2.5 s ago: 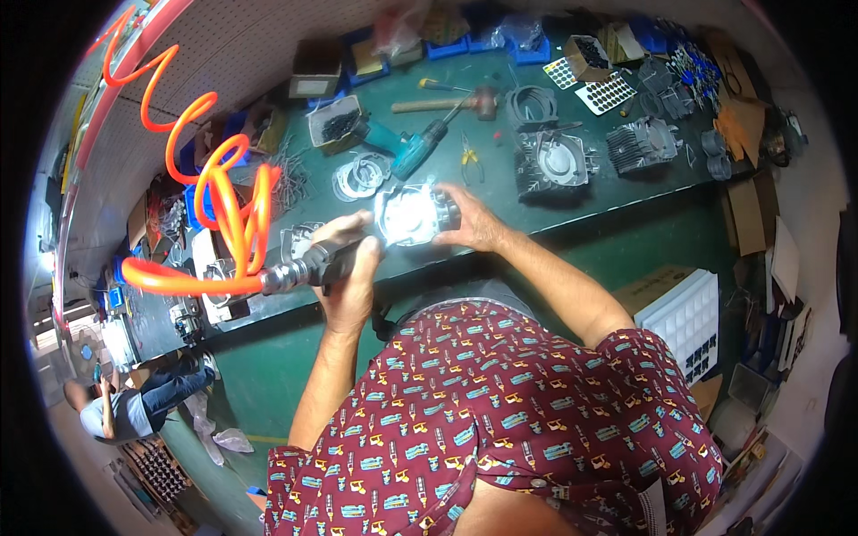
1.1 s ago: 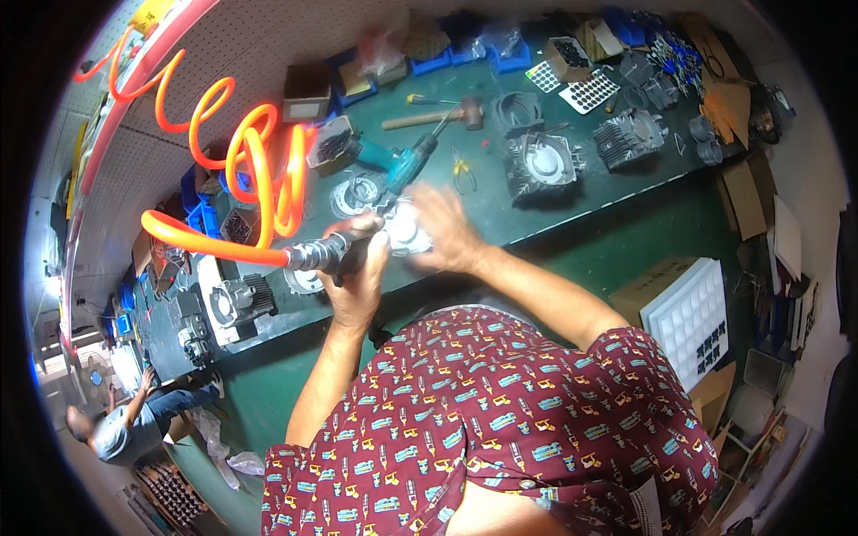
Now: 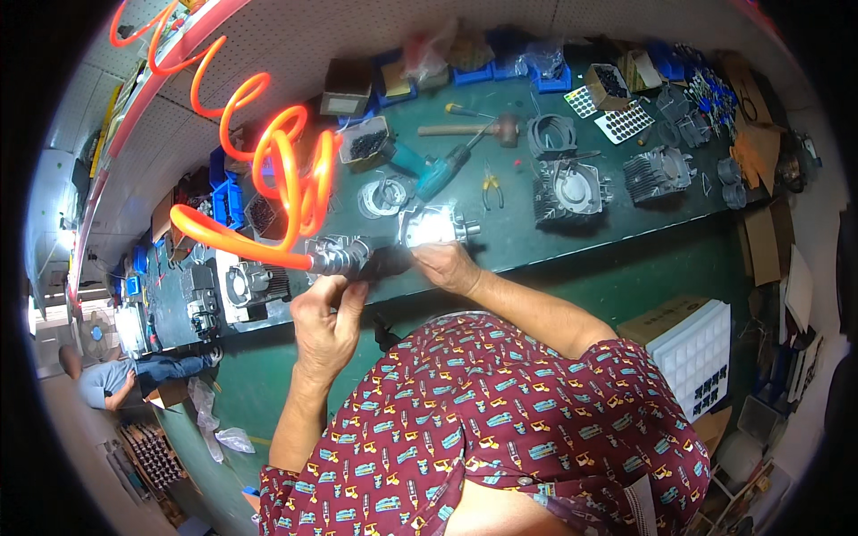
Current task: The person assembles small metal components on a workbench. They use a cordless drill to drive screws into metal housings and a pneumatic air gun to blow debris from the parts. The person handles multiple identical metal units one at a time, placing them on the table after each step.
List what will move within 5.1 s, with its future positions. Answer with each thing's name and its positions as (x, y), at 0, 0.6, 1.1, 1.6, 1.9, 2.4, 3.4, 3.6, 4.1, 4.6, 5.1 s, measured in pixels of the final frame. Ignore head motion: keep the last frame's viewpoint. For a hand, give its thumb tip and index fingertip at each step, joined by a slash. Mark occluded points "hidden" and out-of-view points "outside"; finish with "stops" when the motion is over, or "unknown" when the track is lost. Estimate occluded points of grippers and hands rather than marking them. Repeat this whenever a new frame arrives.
black pneumatic screwdriver with orange hose: (362, 259) (345, 264) (360, 274) (306, 282) (297, 291) (292, 292) (300, 283) (302, 282) stops
left hand: (364, 284)/(354, 292) (388, 249)/(371, 226) (404, 255)/(388, 248) (337, 257)/(316, 238) (330, 268)/(310, 250) (322, 274)/(302, 257) (328, 264)/(307, 248) unknown
right hand: (416, 263)/(410, 252) (433, 252)/(424, 231) (446, 229)/(438, 210) (450, 234)/(441, 208) (452, 233)/(444, 222) (441, 239)/(439, 238) (451, 233)/(443, 219) (454, 232)/(442, 214) (453, 233)/(440, 212) (454, 232)/(439, 206) (454, 234)/(442, 220)

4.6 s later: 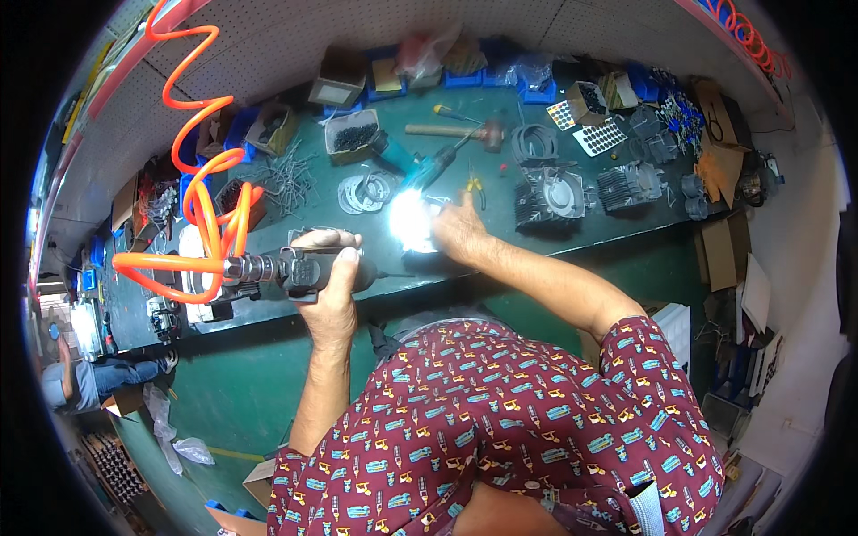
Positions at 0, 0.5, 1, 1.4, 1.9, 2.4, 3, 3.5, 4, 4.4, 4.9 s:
black pneumatic screwdriver with orange hose: (311, 271) (312, 274) (314, 278) (316, 271) (331, 261) (353, 249) (351, 260) (311, 259) (287, 242) (311, 213) (342, 160)
left hand: (351, 253)/(330, 238) (353, 257)/(333, 241) (354, 260)/(334, 242) (357, 255)/(337, 241) (371, 253)/(356, 242) (391, 242)/(379, 232) (386, 257)/(374, 243) (347, 247)/(331, 232) (294, 225)/(279, 211) (318, 197)/(300, 183) (377, 150)/(357, 147)
right hand: (444, 230)/(429, 203) (443, 232)/(432, 218) (438, 237)/(431, 228) (444, 233)/(437, 221) (427, 225)/(423, 218) (403, 228)/(399, 222) (395, 253)/(393, 245) (471, 180)/(470, 177) (461, 176)/(460, 174) (485, 149)/(483, 142) (602, 123)/(606, 123)

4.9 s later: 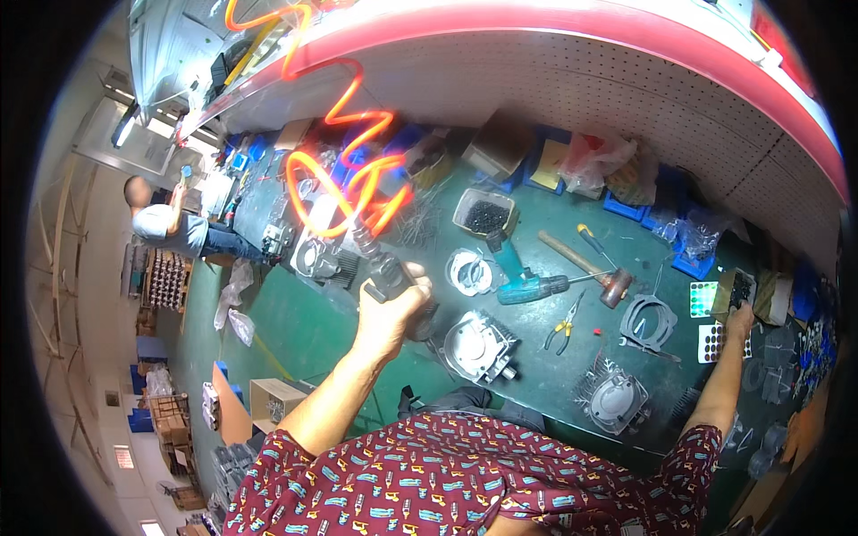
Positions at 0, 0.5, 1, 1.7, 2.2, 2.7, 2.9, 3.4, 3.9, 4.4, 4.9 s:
black pneumatic screwdriver with orange hose: (393, 283) (390, 275) (403, 255) (332, 247) (303, 242) (271, 243) (275, 254) (262, 263) (244, 241) (235, 241) (244, 229)
left hand: (426, 289)/(418, 271) (424, 281)/(417, 264) (415, 260)/(405, 246) (335, 249)/(332, 233) (316, 237)/(313, 224) (264, 223)/(269, 221) (264, 234)/(270, 234) (254, 244)/(258, 244) (238, 226)/(242, 226) (224, 227)/(230, 226) (237, 218)/(241, 216)
right hand: (736, 303)/(740, 304) (741, 292)/(745, 298) (406, 263)/(430, 271) (327, 254)/(340, 266) (292, 255)/(294, 263) (384, 308)/(393, 298) (381, 301)/(388, 290) (362, 299)/(366, 293) (306, 262)/(314, 251) (389, 250)/(391, 246) (435, 275)/(438, 274)

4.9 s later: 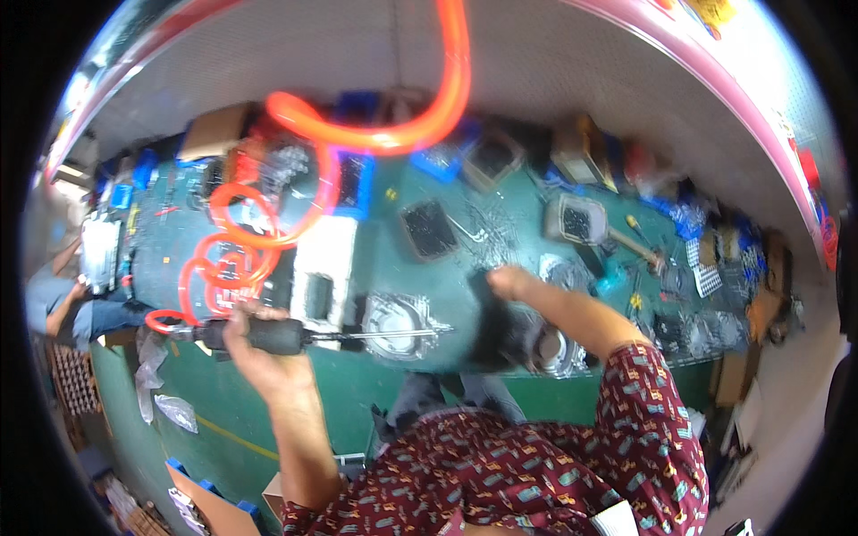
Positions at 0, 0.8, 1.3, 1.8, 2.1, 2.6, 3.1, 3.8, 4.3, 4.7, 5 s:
black pneumatic screwdriver with orange hose: (261, 335) (243, 358) (228, 354) (226, 330) (231, 309) (360, 311) (549, 398) (561, 369) (579, 393) (654, 399) (657, 400)
small black screw: hidden hidden hidden hidden (427, 238) (567, 342) (645, 396) (650, 409) (617, 414) hidden hidden
left hand: (232, 316)/(237, 309) (214, 342)/(216, 332) (205, 340)/(206, 332) (198, 319)/(201, 312) (206, 287)/(213, 282) (336, 275)/(345, 273) (558, 374)/(565, 363) (574, 340)/(573, 341) (592, 368)/(590, 355) (671, 381)/(669, 365) (670, 382)/(673, 371)
right hand: (494, 289)/(494, 286) (363, 202)/(360, 202) (357, 197)/(359, 201) (347, 190)/(351, 189) (432, 236)/(430, 230) (578, 356)/(571, 339) (651, 403)/(648, 391) (655, 418)/(652, 405) (621, 423)/(621, 410) (627, 371)/(623, 362) (618, 357)/(608, 350)

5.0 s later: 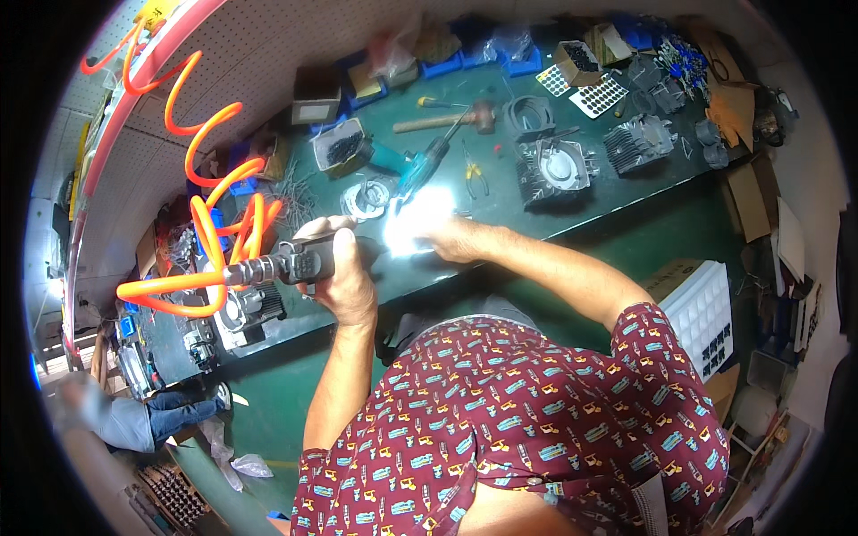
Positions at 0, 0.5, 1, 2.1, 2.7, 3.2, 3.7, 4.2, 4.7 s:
black pneumatic screwdriver with orange hose: (311, 260) (329, 267) (345, 281) (323, 301) (314, 295) (308, 289) (300, 288) (303, 284) (290, 283)
finned metal housing: (420, 221) (412, 229) (410, 234) (393, 236) (392, 236) (386, 234) (382, 235) (393, 241) (411, 226)
left hand: (345, 233)/(319, 221) (362, 240)/(338, 227) (380, 260)/(356, 239) (361, 273)/(341, 268) (357, 268)/(341, 263) (339, 272)/(320, 254) (328, 267)/(312, 256) (340, 264)/(310, 245) (288, 306)/(272, 293)
right hand: (430, 238)/(406, 236) (434, 218)/(419, 200) (431, 223)/(425, 202) (412, 226)/(408, 206) (411, 225)/(406, 205) (403, 224)/(399, 205) (397, 224)/(393, 204) (377, 270)/(360, 216) (329, 302)/(315, 263)

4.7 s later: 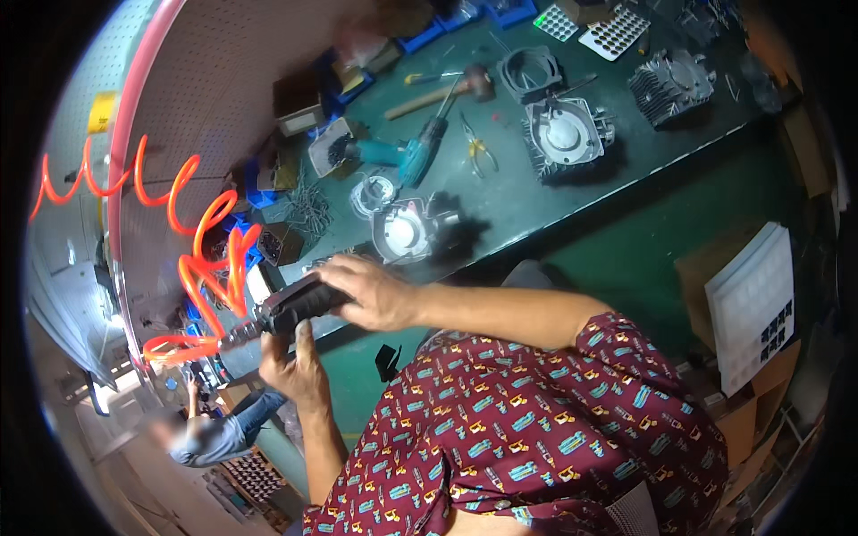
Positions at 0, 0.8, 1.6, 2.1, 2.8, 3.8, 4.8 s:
black pneumatic screwdriver with orange hose: (300, 301) (267, 331) (318, 291) (318, 291) (308, 283) (288, 299) (259, 322)
finned metal housing: (406, 230) (406, 230) (411, 229) (413, 225) (406, 231) (423, 219) (398, 232)
left hand: (301, 322)/(286, 312) (266, 353)/(261, 328) (348, 264)/(325, 253) (348, 264)/(328, 255) (338, 258)/(314, 250) (307, 272)/(288, 267) (239, 311)/(239, 304)
right hand: (339, 313)/(319, 280) (310, 331)/(291, 290) (426, 207)/(416, 198) (429, 201)/(418, 194) (423, 240)/(416, 236) (437, 239)/(432, 240) (409, 230)/(400, 220)

